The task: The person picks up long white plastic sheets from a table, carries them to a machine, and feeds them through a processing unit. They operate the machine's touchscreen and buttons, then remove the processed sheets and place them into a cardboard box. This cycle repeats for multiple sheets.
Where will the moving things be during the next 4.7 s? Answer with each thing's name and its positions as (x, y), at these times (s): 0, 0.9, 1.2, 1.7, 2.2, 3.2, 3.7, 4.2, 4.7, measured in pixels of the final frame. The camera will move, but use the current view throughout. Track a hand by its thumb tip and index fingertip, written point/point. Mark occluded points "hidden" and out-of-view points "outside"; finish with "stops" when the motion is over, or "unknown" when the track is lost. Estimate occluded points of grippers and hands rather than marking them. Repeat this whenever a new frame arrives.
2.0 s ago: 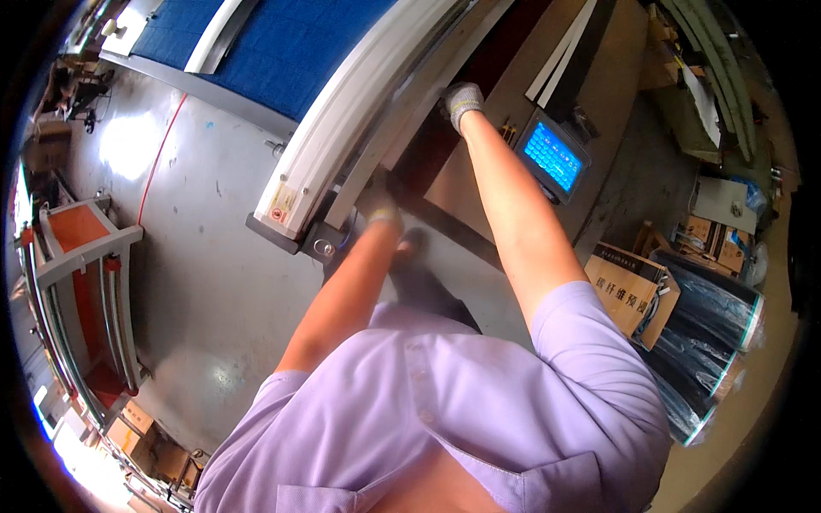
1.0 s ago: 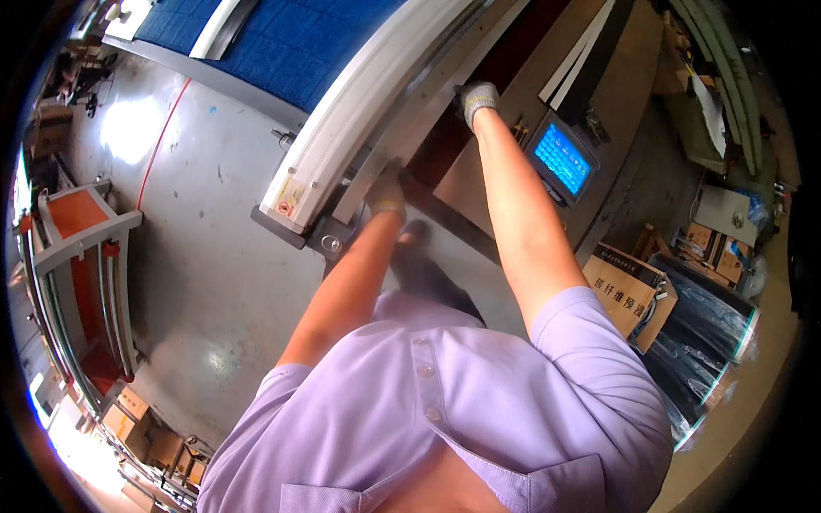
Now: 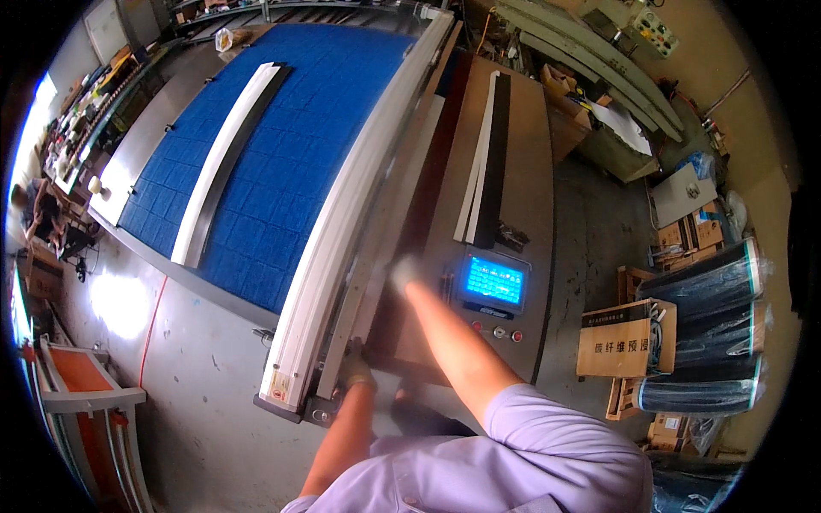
long white plastic sheet: (400, 212) (397, 216) (396, 214) (399, 212) (380, 250) (379, 254) (402, 211) stops
right hand: (393, 264)/(402, 266) (400, 265)/(401, 264) (386, 277)/(392, 239) (386, 276)/(394, 235) (383, 277)/(390, 233) (385, 275)/(396, 227) (384, 264)/(393, 229) (384, 266)/(391, 234) (385, 286)/(391, 231)

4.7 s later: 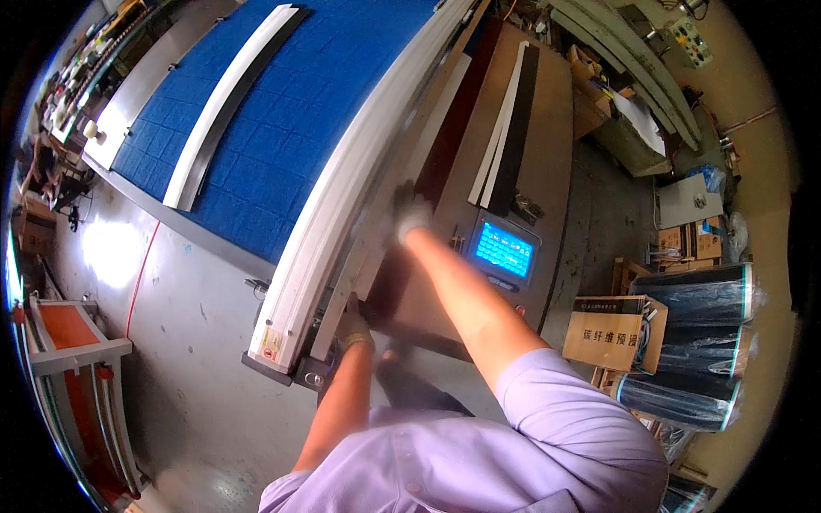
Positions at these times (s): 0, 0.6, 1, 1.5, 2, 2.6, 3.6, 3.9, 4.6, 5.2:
long white plastic sheet: (410, 160) (410, 167) (386, 227) (410, 170) stops
left hand: (354, 294)/(339, 299) (357, 298)/(342, 294) (358, 309)/(362, 311) (421, 335)/(412, 340) (224, 230)/(227, 238) unknown
right hand: (389, 242)/(400, 185) (391, 236)/(401, 182) (398, 227)/(411, 194) (447, 336)/(450, 337) (455, 296)/(466, 283) (455, 298)/(465, 287) (454, 294)/(474, 288) (456, 293)/(477, 288) (446, 305)/(462, 286) (449, 307)/(462, 288)

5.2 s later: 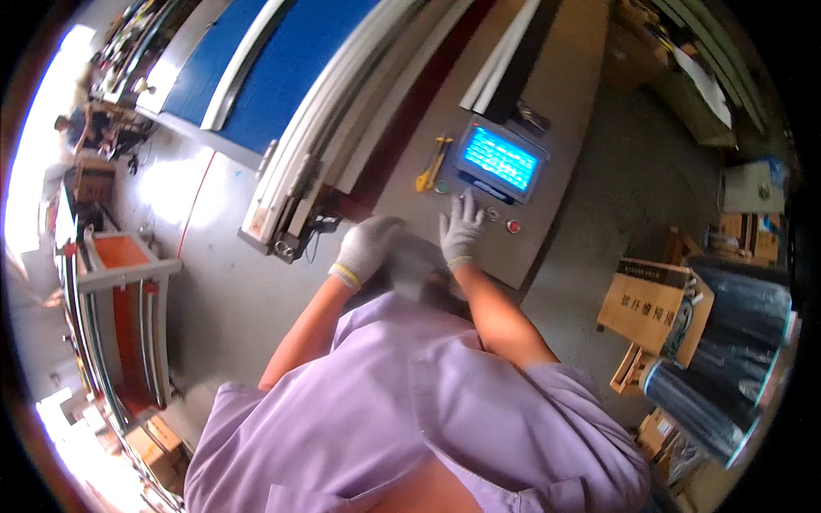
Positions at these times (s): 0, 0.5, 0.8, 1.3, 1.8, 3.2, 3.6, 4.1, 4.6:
long white plastic sheet: (398, 87) (398, 87) (392, 87) (436, 75) (716, 127) (533, 55) stops
narrow white plastic strip: hidden hidden hidden (387, 75) (387, 75) (387, 75) (396, 91) (484, 184) (548, 285)
left hand: (397, 230)/(400, 225) (359, 197)/(355, 203) (374, 198)/(351, 192) (409, 172)/(405, 161) (422, 157)/(391, 109) (370, 199)/(359, 204) (346, 180)/(345, 185) (437, 315)/(439, 292) (446, 394)/(442, 390)
right hand: (443, 215)/(457, 195) (449, 216)/(462, 197) (453, 217)/(465, 197) (435, 109)/(428, 87) unknown

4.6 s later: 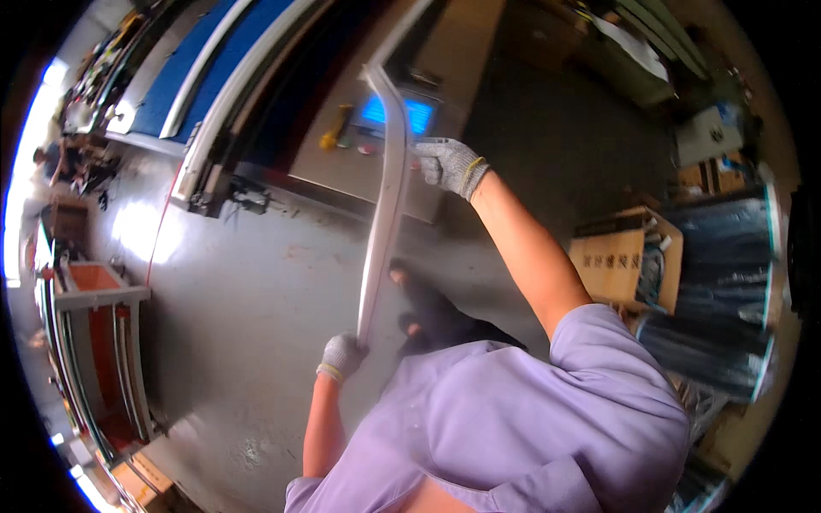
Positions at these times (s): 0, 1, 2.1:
narrow white plastic strip: (394, 160) (675, 250) (648, 262)
left hand: (366, 345)/(363, 343) (519, 306)/(510, 301) (480, 349)/(475, 346)
right hand: (416, 146)/(417, 147) (671, 259)/(661, 259) (628, 280)/(625, 284)

